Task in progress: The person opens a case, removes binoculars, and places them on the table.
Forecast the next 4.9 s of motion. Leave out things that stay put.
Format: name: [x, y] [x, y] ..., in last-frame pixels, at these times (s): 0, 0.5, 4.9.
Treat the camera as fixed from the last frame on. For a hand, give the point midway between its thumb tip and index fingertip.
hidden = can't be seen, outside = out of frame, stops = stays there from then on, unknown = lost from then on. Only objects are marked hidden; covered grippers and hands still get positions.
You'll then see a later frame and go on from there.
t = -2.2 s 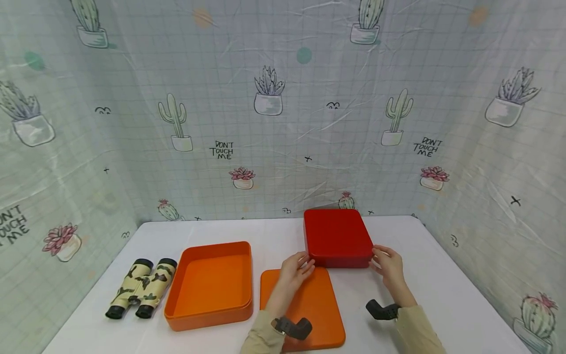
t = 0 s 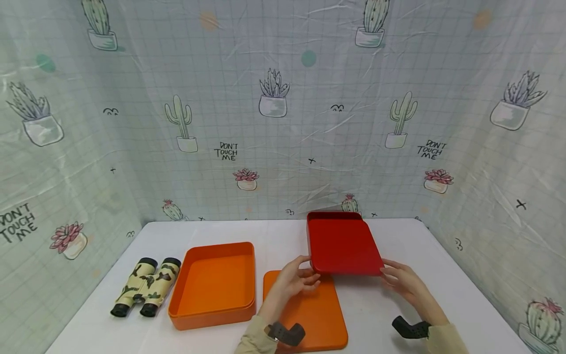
red square lid: [344, 246] [348, 255] [382, 307]
left hand: [309, 258] [309, 266] [335, 314]

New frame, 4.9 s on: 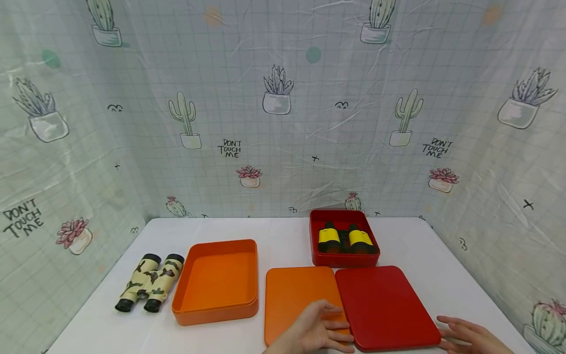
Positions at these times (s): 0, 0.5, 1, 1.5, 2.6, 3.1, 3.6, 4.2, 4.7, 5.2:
left hand: [337, 312] [338, 312] [328, 296] [317, 269] [321, 254] [322, 259] [322, 263] unknown

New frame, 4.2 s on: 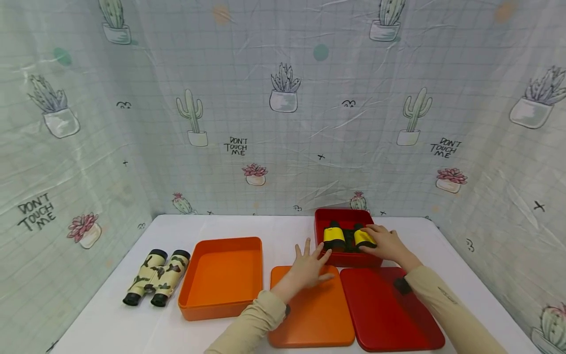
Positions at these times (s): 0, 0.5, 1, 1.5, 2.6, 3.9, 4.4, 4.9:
yellow and black binoculars: [349, 238] [348, 237] [348, 238] [348, 237] [346, 236] [353, 230] [363, 230] [378, 234]
right hand: [360, 240] [355, 241] [354, 242] [352, 242] [353, 238] [362, 231] [372, 232] [388, 236]

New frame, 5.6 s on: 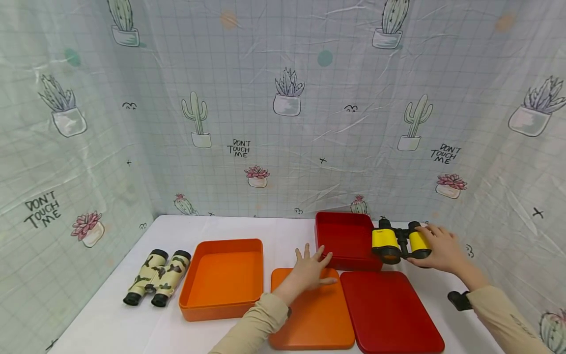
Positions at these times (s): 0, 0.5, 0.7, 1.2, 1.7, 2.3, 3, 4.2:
yellow and black binoculars: [402, 241] [412, 244] [414, 244] [414, 248] [410, 251] stops
right hand: [412, 246] [423, 249] [425, 249] [424, 253] [418, 256] [418, 256] [420, 259] [418, 266]

